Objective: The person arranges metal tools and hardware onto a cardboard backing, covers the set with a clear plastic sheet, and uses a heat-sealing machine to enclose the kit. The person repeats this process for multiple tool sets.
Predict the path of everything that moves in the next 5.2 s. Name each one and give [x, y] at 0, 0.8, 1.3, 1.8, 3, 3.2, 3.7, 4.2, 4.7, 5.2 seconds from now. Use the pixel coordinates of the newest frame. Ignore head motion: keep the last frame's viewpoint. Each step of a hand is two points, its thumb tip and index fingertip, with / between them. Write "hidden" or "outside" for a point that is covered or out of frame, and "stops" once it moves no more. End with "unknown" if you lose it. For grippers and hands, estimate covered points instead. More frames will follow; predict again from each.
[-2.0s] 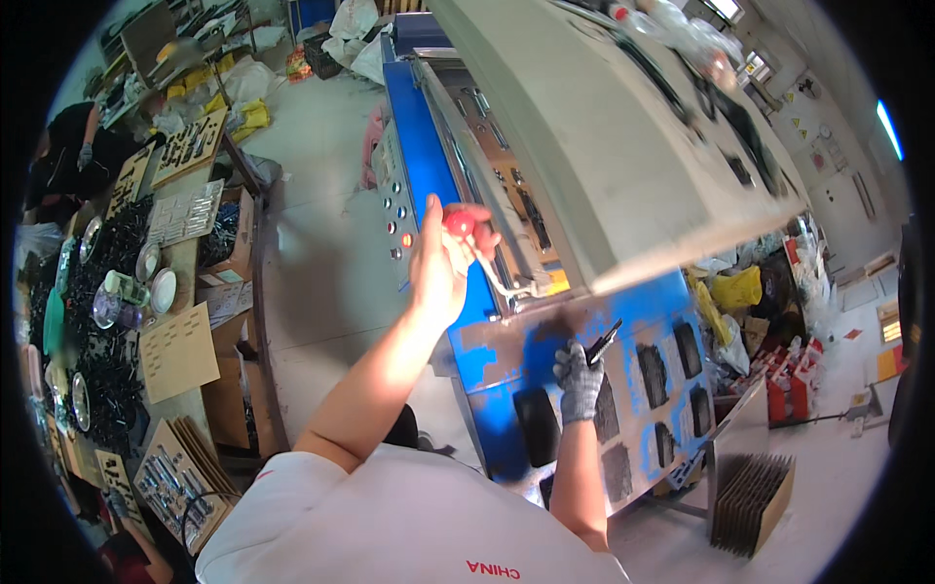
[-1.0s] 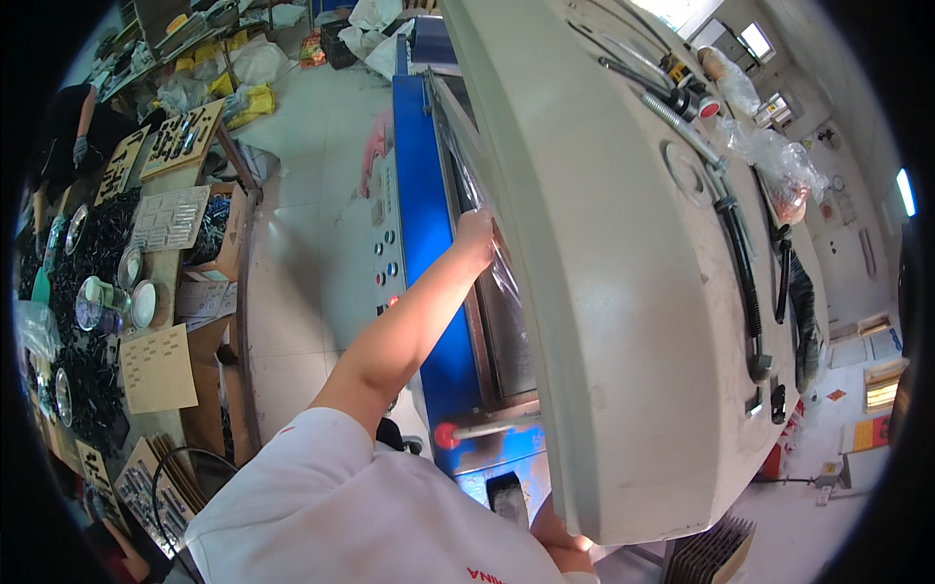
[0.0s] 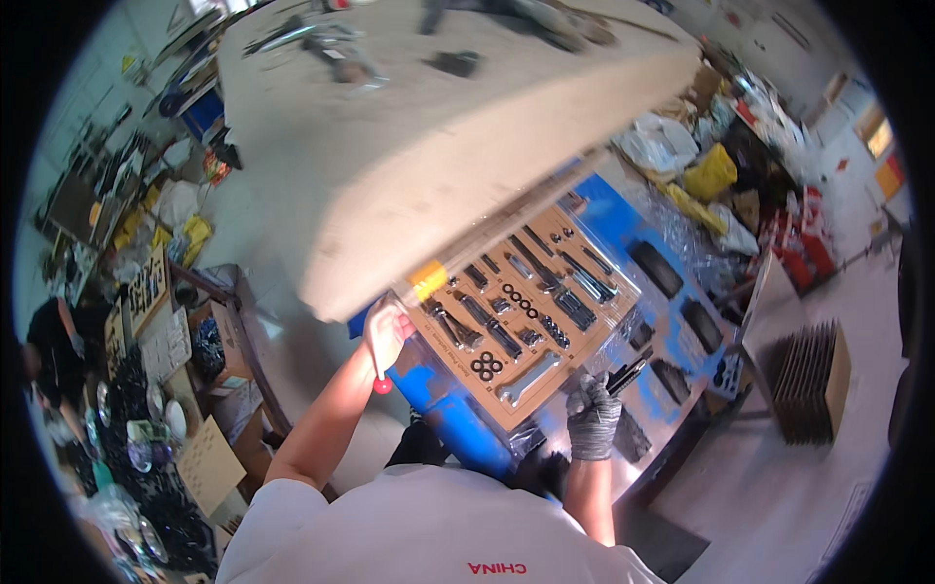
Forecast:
black utility knife: [628, 374] [706, 420] [639, 228] [649, 221] hidden hidden [544, 310] [566, 368] hidden hidden
film clamp frame with red-knobbed lever: [383, 385] [344, 355] [344, 355] [344, 355] [320, 291] [312, 289] [282, 283] [246, 200] stops
film-sealed double tool card sheet: [519, 299] [598, 375] [588, 393] [593, 388] [488, 322] stops
left hand: [395, 296]/[411, 292] [442, 360]/[447, 373] [448, 343]/[453, 351] [442, 356]/[447, 368] [336, 275]/[336, 288] [329, 278]/[328, 284] [348, 270]/[355, 288] [332, 269]/[329, 269] [276, 404]/[271, 400] outside
right hand: [589, 379]/[597, 384] [697, 414]/[713, 400] [626, 243]/[637, 244] [637, 246]/[640, 234] [500, 295]/[493, 280] [563, 235]/[559, 227] [535, 285]/[533, 283] [559, 383]/[554, 357] [327, 391]/[326, 387] [216, 528]/[216, 525]

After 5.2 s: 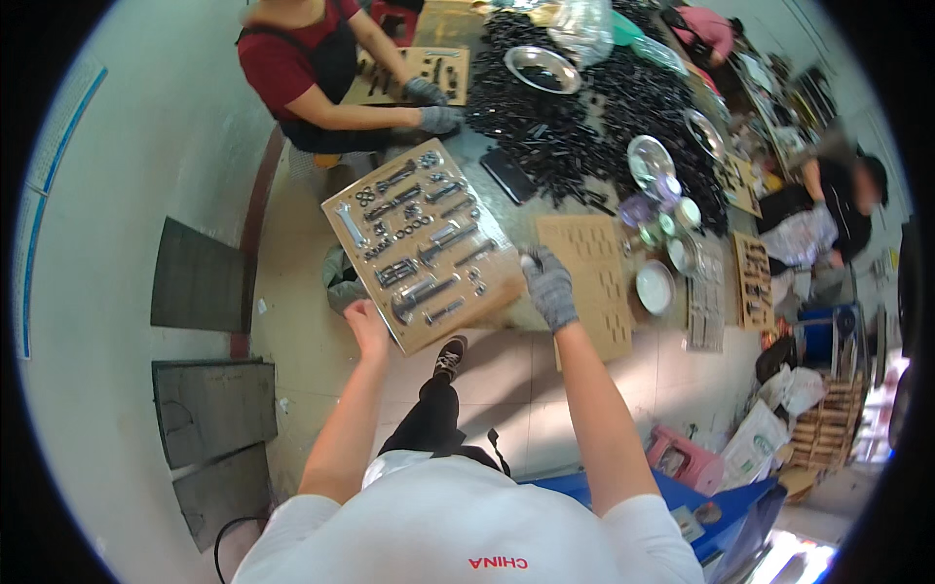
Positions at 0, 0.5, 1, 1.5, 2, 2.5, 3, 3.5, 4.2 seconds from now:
cardboard tool card with clear cover: [424, 244] [419, 244] [456, 241] [644, 375] [682, 557] outside [660, 582] outside outside
left hand: [365, 300]/[361, 302] [375, 318]/[376, 321] [378, 296]/[377, 297] [557, 330]/[550, 328] [692, 487]/[686, 484] [701, 558]/[699, 556] [701, 572]/[700, 572] outside outside
right hand: [525, 259]/[526, 255] [485, 210]/[485, 215] [540, 243]/[538, 244] [664, 428]/[657, 423] outside outside outside outside outside

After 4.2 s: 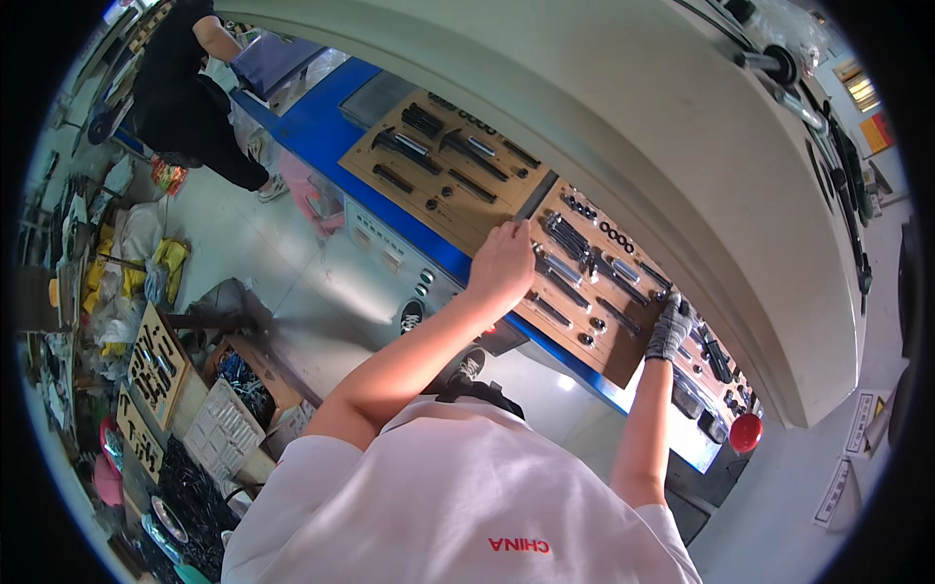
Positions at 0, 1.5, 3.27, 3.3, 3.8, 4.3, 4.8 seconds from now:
black utility knife: hidden [706, 382] [706, 382] [706, 382] [706, 382] [706, 382] [710, 412]
film-sealed double tool card sheet: [716, 372] [716, 372] [715, 350] [711, 345] [717, 355] [710, 366] [727, 378]
cardboard tool card with clear cover: [592, 280] [599, 233] [617, 227] stops
cardboard tool card: [443, 161] [476, 128] [381, 99] [381, 99] [381, 99] [381, 99] hidden
left hand: [527, 246]/[523, 227] [378, 148]/[363, 128] [613, 342]/[607, 335] [609, 333]/[604, 328] [591, 348]/[587, 348] [663, 484]/[660, 480] [672, 484]/[673, 476]
right hand: [676, 293]/[670, 296] [623, 336]/[636, 326] [686, 509]/[690, 501] [694, 503]/[698, 496] [746, 406]/[742, 398] [767, 296]/[767, 284] [724, 420]/[713, 416]

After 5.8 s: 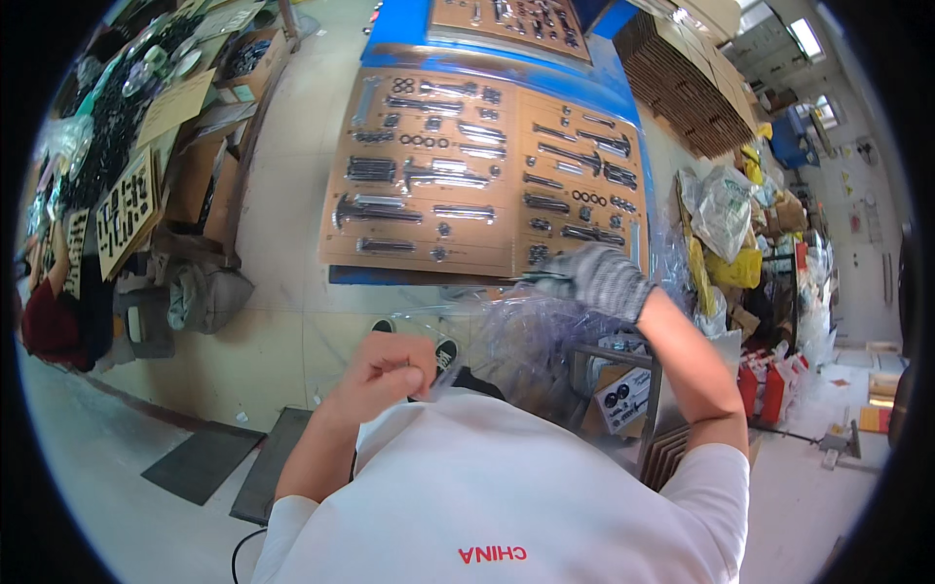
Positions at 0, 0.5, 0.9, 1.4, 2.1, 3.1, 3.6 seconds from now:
black utility knife: [541, 279] [668, 290] [603, 219] [396, 96] [583, 117] [641, 135] [677, 304]
film-sealed double tool card sheet: [511, 178] [511, 178] [508, 188] [512, 183] [517, 189] [542, 192] [538, 184]
clear plastic film offcut: [489, 328] [519, 324] hidden hidden hidden hidden hidden
clear plastic film strip: [497, 70] [497, 70] [497, 70] [478, 85] [473, 67] [629, 135] [726, 208]
left hand: [418, 381]/[418, 394] [327, 253]/[309, 237] [346, 168]/[337, 170] [371, 82]/[368, 92] [353, 66]/[355, 71] [639, 122]/[632, 115] [757, 184]/[771, 185]
right hand: [546, 284]/[548, 273] [667, 299]/[672, 292] [597, 232]/[601, 222] [395, 94]/[403, 91] [592, 124]/[591, 119] [648, 141]/[646, 133] [661, 327]/[648, 317]

